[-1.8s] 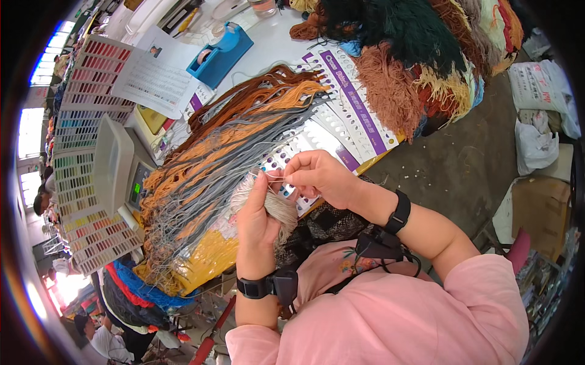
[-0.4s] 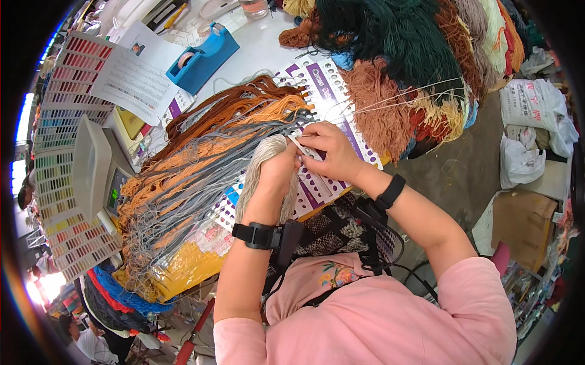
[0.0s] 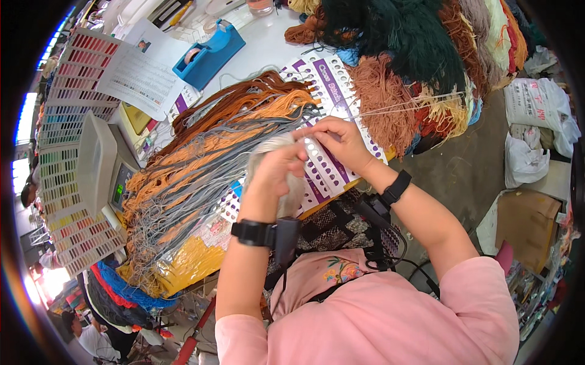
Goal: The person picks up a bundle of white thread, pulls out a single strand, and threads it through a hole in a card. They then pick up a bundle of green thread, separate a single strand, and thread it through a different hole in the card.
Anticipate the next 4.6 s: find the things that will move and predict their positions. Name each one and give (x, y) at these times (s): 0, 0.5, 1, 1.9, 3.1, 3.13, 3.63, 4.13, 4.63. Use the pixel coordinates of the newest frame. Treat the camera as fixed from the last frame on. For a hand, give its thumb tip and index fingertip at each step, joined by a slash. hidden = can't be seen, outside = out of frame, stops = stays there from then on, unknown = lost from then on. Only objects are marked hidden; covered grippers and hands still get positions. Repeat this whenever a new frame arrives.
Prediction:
white thread bundle: (269, 151) (182, 262) (246, 214) (227, 241) (278, 138) (276, 138) (251, 189) (207, 256) (253, 221)
white thread strand: (388, 109) (240, 166) hidden hidden hidden hidden hidden hidden hidden
white thread strand: hidden hidden hidden (352, 163) (390, 106) (391, 106) (291, 137) (255, 161) hidden
left hand: (302, 144)/(308, 136) (139, 225)/(147, 212) (216, 183)/(264, 172) (198, 206)/(204, 206) (305, 136)/(307, 138) (300, 134)/(304, 135) (242, 147)/(243, 145) (167, 211)/(180, 198) (223, 191)/(264, 175)
right hand: (317, 136)/(314, 135) (309, 149)/(307, 131) (262, 206)/(261, 208) (391, 142)/(382, 143) (318, 145)/(314, 132) (320, 144)/(316, 132) (328, 134)/(323, 127) (346, 113)/(344, 90) (324, 205)/(325, 201)

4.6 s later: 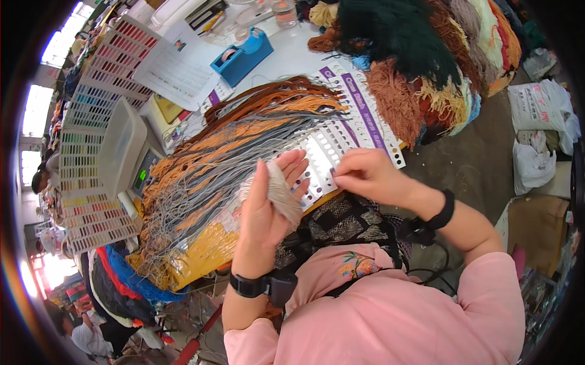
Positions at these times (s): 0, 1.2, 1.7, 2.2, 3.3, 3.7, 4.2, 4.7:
white thread bundle: (280, 192) (316, 150) (315, 128) (310, 128) (241, 202) (274, 171) (280, 177) (255, 178)
white thread strand: hidden (421, 89) (411, 91) (408, 100) (292, 138) hidden hidden hidden
white thread strand: hidden hidden hidden hidden hidden hidden (290, 150) (418, 63)
left hand: (256, 160)/(292, 152) (313, 125)/(317, 122) (344, 128)/(345, 132) (336, 123)/(337, 124) (210, 157)/(231, 150) (244, 135)/(285, 127) (264, 138)/(287, 133) (237, 127)/(246, 121)
right hand: (344, 180)/(345, 178) (374, 105)/(373, 105) (349, 106)/(352, 105) (345, 136)/(344, 118) (348, 132)/(345, 116) (295, 156)/(294, 163) (305, 151)/(303, 157) (444, 65)/(442, 59)

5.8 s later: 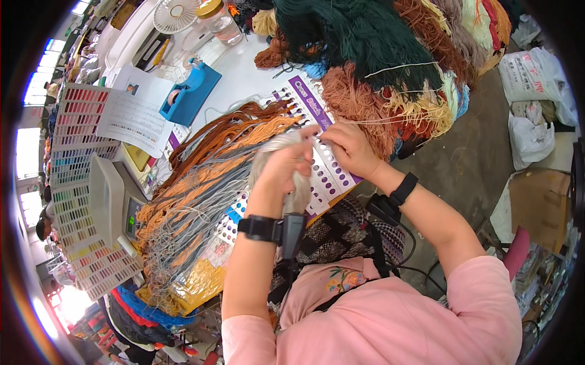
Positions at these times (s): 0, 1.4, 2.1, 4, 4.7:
white thread bundle: (274, 151) (241, 349) (241, 338) outside hidden
left hand: (311, 142)/(315, 137) (261, 327)/(268, 324) (235, 316)/(245, 308) outside unknown
right hand: (334, 143)/(324, 138) (257, 327)/(251, 323) (270, 319)/(260, 323) (253, 276)/(241, 269) (286, 242)/(274, 230)

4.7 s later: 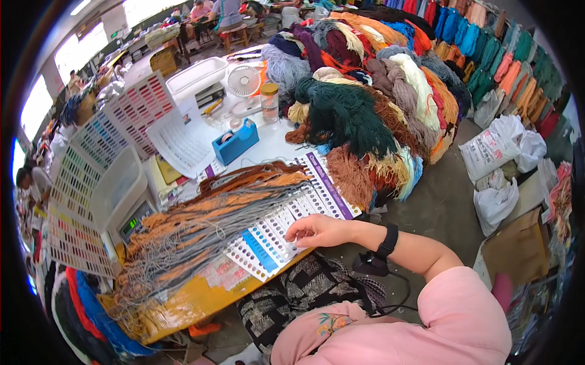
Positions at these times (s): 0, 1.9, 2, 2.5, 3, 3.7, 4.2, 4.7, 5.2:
dark green thread bundle: (346, 117) (320, 106) (322, 104) (177, 169) (183, 357) outside outside (168, 363) (180, 358)
right hand: (299, 246)/(289, 240) (312, 89)/(312, 83) (318, 85)/(317, 78) (204, 207)/(195, 166) (207, 364)/(194, 353) outside (200, 360)/(196, 359) outside/(155, 344) (170, 363)/(181, 364)

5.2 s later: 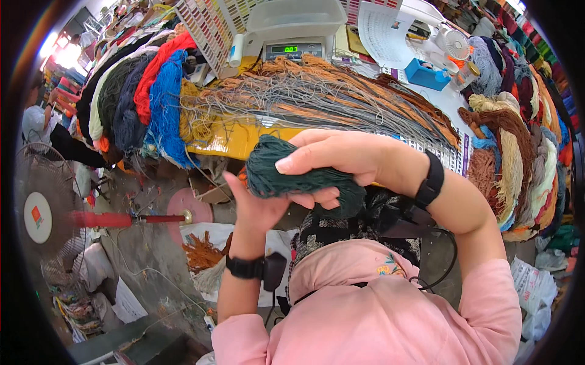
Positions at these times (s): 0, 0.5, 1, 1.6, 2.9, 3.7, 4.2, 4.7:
dark green thread bundle: (292, 173) (248, 81) (192, 128) (376, 191) (366, 192) (356, 191) (359, 193) (361, 192)
left hand: (218, 176)/(271, 160) outside (127, 52)/(139, 40) (377, 169)/(395, 175) (381, 177)/(396, 174) (374, 173)/(391, 174) (360, 169)/(382, 174) (372, 176)/(384, 170)
right hand: (290, 166)/(289, 181) (302, 155)/(292, 133) (415, 115)/(408, 112) (397, 191)/(391, 193) (395, 187)/(390, 187) (399, 184)/(393, 184) (392, 181)/(383, 179) (383, 180)/(379, 179)

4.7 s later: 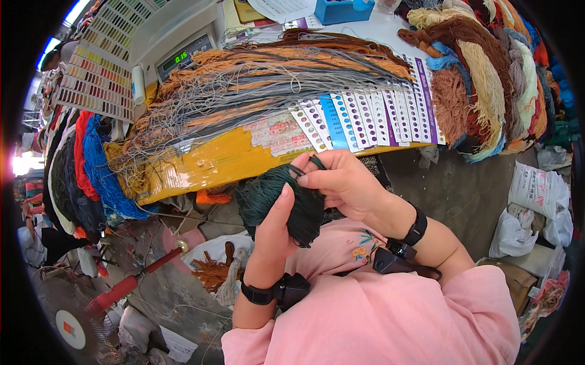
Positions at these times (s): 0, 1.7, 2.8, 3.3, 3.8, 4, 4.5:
dark green thread bundle: (282, 203) (286, 204) (279, 203) (228, 202) (201, 234) (220, 170) (255, 149)
dark green thread strand: (313, 162) (321, 162) (319, 169) (352, 128) (434, 66) (385, 66) (363, 80)
white and purple punched card: (308, 130) (308, 130) (308, 130) (308, 130) (308, 130) (308, 130) (298, 139)
left hand: (283, 182)/(306, 158) (274, 180)/(303, 168) (267, 179)/(282, 190) (171, 209)/(169, 217) (177, 214)/(188, 204) (245, 141)/(252, 140) (291, 136)/(296, 138)
right hand: (303, 178)/(299, 177) (330, 170)/(317, 168) (323, 182)/(318, 184) (435, 80)/(422, 77) (459, 28)/(453, 30) (328, 103)/(328, 103) (303, 137)/(301, 121)

